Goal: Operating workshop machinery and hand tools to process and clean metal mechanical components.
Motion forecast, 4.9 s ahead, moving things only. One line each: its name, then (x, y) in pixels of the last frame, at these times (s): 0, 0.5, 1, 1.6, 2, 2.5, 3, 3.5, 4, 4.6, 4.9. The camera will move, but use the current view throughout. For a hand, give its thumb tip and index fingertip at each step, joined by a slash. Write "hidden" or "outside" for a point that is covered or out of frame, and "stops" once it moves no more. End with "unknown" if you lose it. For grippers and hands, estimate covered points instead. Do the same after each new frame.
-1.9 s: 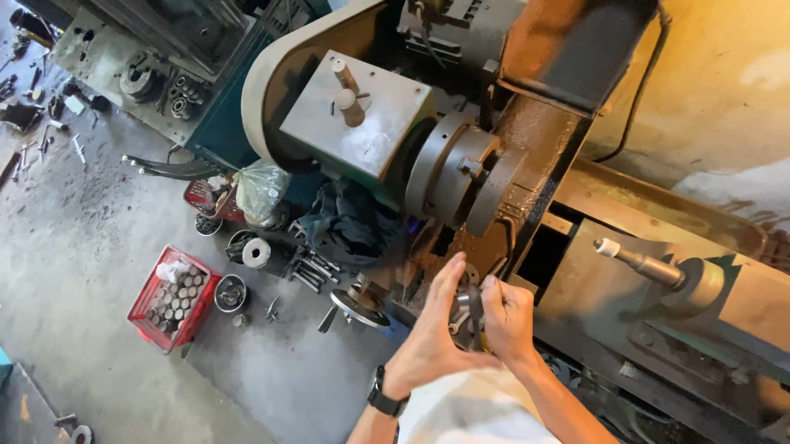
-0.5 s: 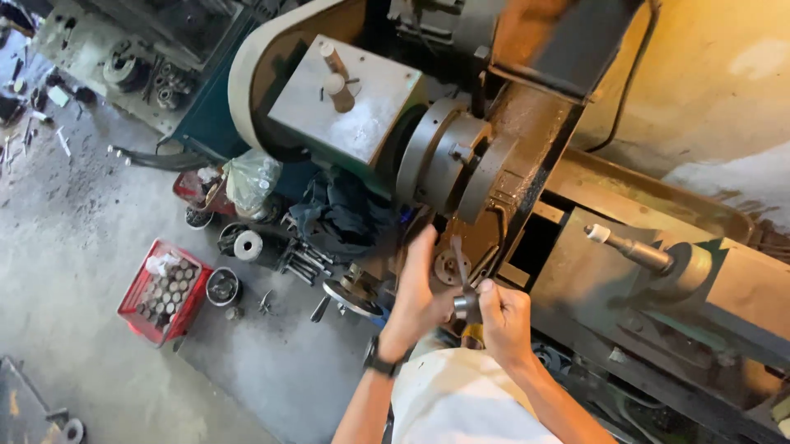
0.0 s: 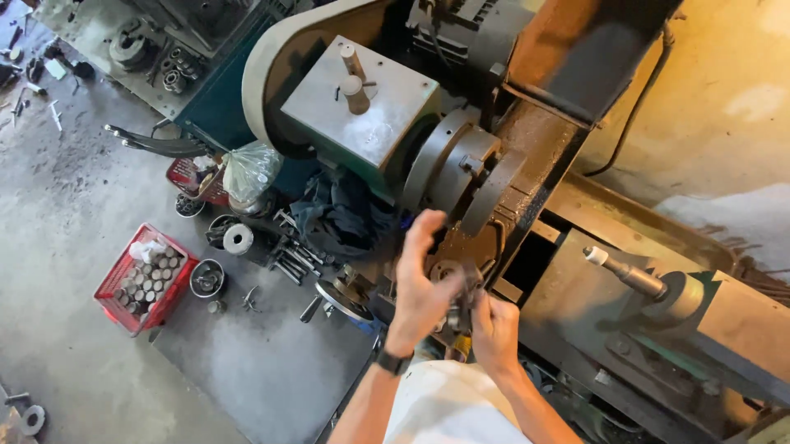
steel connecting rod: (470, 290) (474, 317) (468, 313) (479, 303) (484, 301) (468, 305) (450, 306) (458, 340) (399, 267) (435, 137) (439, 138)
shiny steel crank pin: (459, 308) (461, 306) (457, 312) (467, 298) (474, 294) (473, 299) (452, 281) (465, 317) (394, 247) (443, 126) (445, 126)
round metal flange plate: (446, 273) (446, 273) (446, 273) (446, 273) (446, 273) (446, 273) (446, 273) (446, 273) (446, 273) (443, 286) (523, 246)
left hand: (475, 283)/(445, 223) (482, 341)/(460, 254) (470, 307)/(434, 239) (487, 343)/(464, 247) (480, 351)/(459, 263) (479, 329)/(459, 299) (437, 303)/(450, 325) (456, 332)/(463, 350) (412, 260)/(428, 264) (442, 129)/(448, 121) (442, 132)/(446, 126)
right hand: (479, 293)/(478, 320) (485, 290)/(486, 318) (482, 293)/(479, 320) (493, 286)/(488, 312) (500, 279)/(494, 308) (496, 278)/(478, 293) (475, 314)/(482, 262) (468, 342)/(448, 297) (460, 292)/(468, 269) (437, 303)/(453, 266) (498, 262)/(528, 234)

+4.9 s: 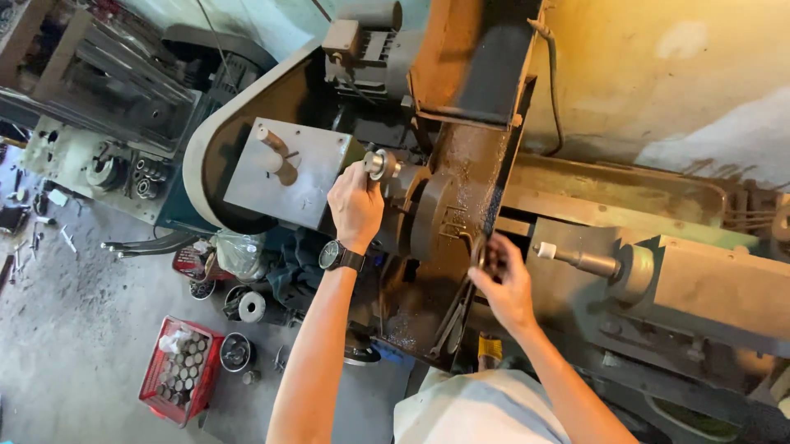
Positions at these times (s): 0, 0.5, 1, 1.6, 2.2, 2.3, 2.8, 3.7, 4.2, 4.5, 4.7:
steel connecting rod: (374, 175) (372, 172) (380, 166) (380, 168) (376, 165) (376, 165) (375, 165) (380, 166) (383, 166) (389, 165) (387, 162)
shiny steel crank pin: (377, 163) (376, 159) (386, 156) (387, 155) (384, 153) (383, 153) (382, 153) (388, 154) (392, 153) stops
round metal flange plate: (483, 255) (466, 223) (457, 222) (452, 217) stops
small dark bolt: hidden hidden hidden hidden (466, 236) (461, 231) (448, 230) stops
right hand: (466, 275)/(490, 239) (454, 245)/(472, 203) (451, 242)/(469, 206) (434, 308)/(440, 294) (475, 249)/(475, 237) (476, 241)/(475, 228) (455, 241)/(458, 232) (471, 230)/(457, 240) (456, 268)/(455, 268) (429, 310)/(437, 289) (431, 302)/(437, 288)

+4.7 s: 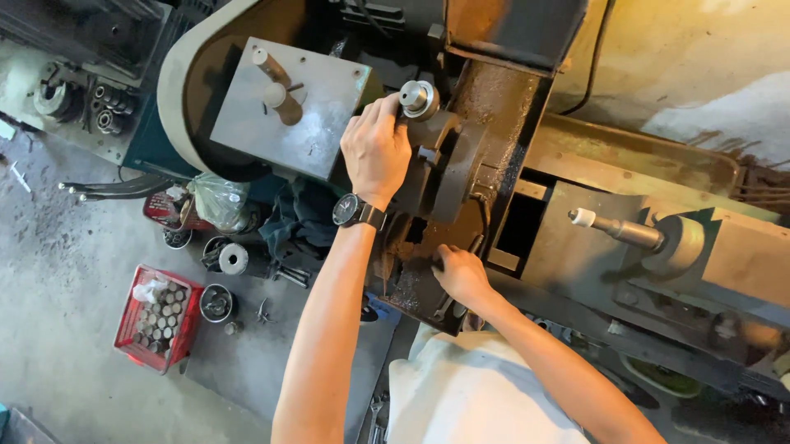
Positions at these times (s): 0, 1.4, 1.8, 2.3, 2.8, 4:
small dark bolt: (437, 261) (483, 168) stops
small dark bolt: hidden hidden hidden (435, 251) (496, 170) (490, 173)
right hand: (435, 267)/(441, 252) (517, 168)/(484, 175) (508, 173)/(493, 200) (436, 261)/(437, 248) (493, 180)/(499, 165) (508, 153)/(486, 177)

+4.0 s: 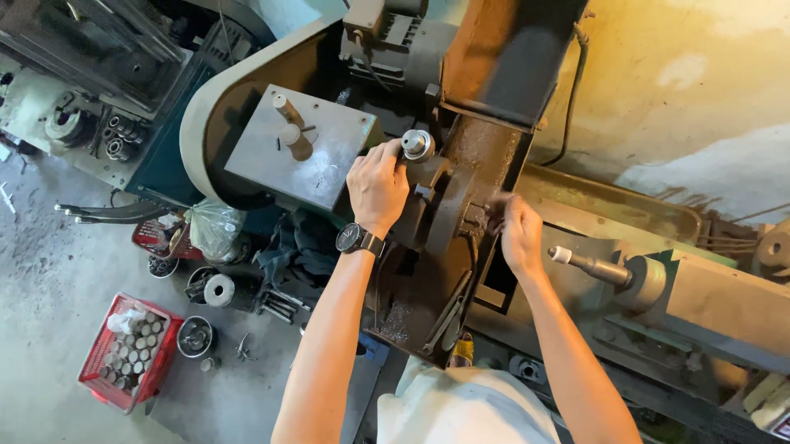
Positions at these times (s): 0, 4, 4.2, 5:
steel connecting rod: (404, 155) hidden (437, 408) (420, 408)
shiny steel crank pin: (415, 143) hidden (431, 394) (419, 398)
right hand: (507, 197)/(486, 218) (501, 189)/(480, 164) (462, 334)/(435, 316) (420, 402)/(395, 385)

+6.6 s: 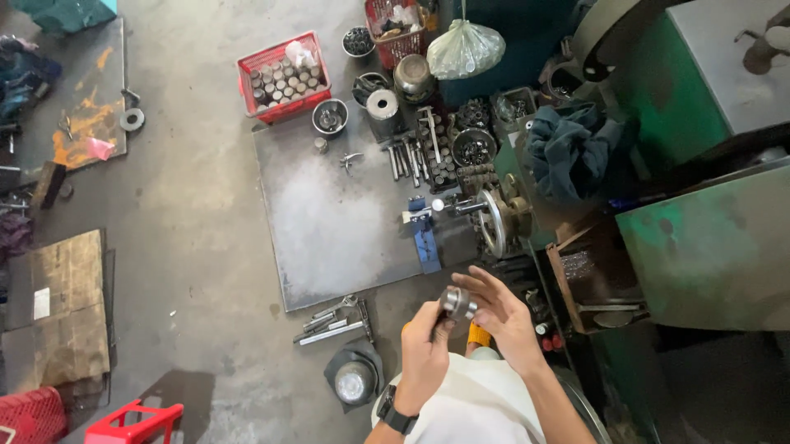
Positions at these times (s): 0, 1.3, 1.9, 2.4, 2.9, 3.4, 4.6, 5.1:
steel connecting rod: (444, 316) (452, 315) (455, 319) (457, 324) (430, 312) (417, 311) (297, 211) (281, 204)
shiny steel crank pin: (459, 303) (463, 302) (464, 293) (478, 306) (488, 296) (479, 306) hidden hidden
left hand: (449, 326)/(456, 303) (467, 314)/(468, 312) (467, 319)/(468, 325) (453, 317)/(471, 333) (427, 295)/(436, 282) (411, 308)/(417, 282) (284, 203)/(299, 197) (281, 212)/(288, 208)
right hand: (473, 319)/(472, 271) (454, 308)/(454, 285) (454, 316)/(450, 297) (478, 325)/(460, 297) (482, 317)/(489, 281) (460, 306)/(459, 295) (280, 187)/(278, 180) (264, 181)/(266, 173)

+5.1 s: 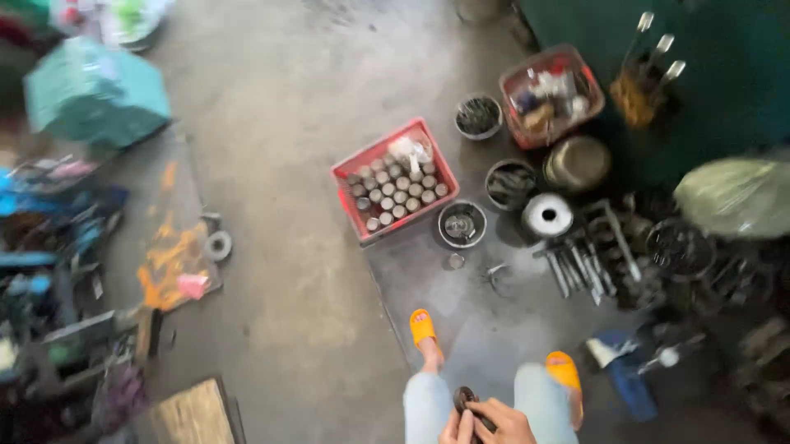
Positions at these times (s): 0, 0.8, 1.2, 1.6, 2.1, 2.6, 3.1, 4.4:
steel connecting rod: (474, 414) (485, 268) (473, 264) stops
shiny steel crank pin: hidden hidden hidden hidden hidden hidden (459, 309) (198, 282)
short steel cylinder: (456, 261) (456, 261) (456, 261) (451, 277) (375, 236) (357, 221) (367, 220) (367, 220)
left hand: (469, 415)/(470, 399) (445, 307)/(446, 305) (439, 295)/(440, 288) (457, 295)/(455, 268) (380, 237)/(367, 225) (361, 221)/(348, 215) (414, 309)/(417, 303) (192, 294)/(194, 274)
right hand: (472, 421)/(468, 406) (497, 292)/(499, 290) (484, 275)/(485, 274) (495, 294)/(487, 287) (464, 318)/(465, 314) (465, 321)/(467, 318) (459, 322)/(450, 299) (221, 296)/(195, 275)

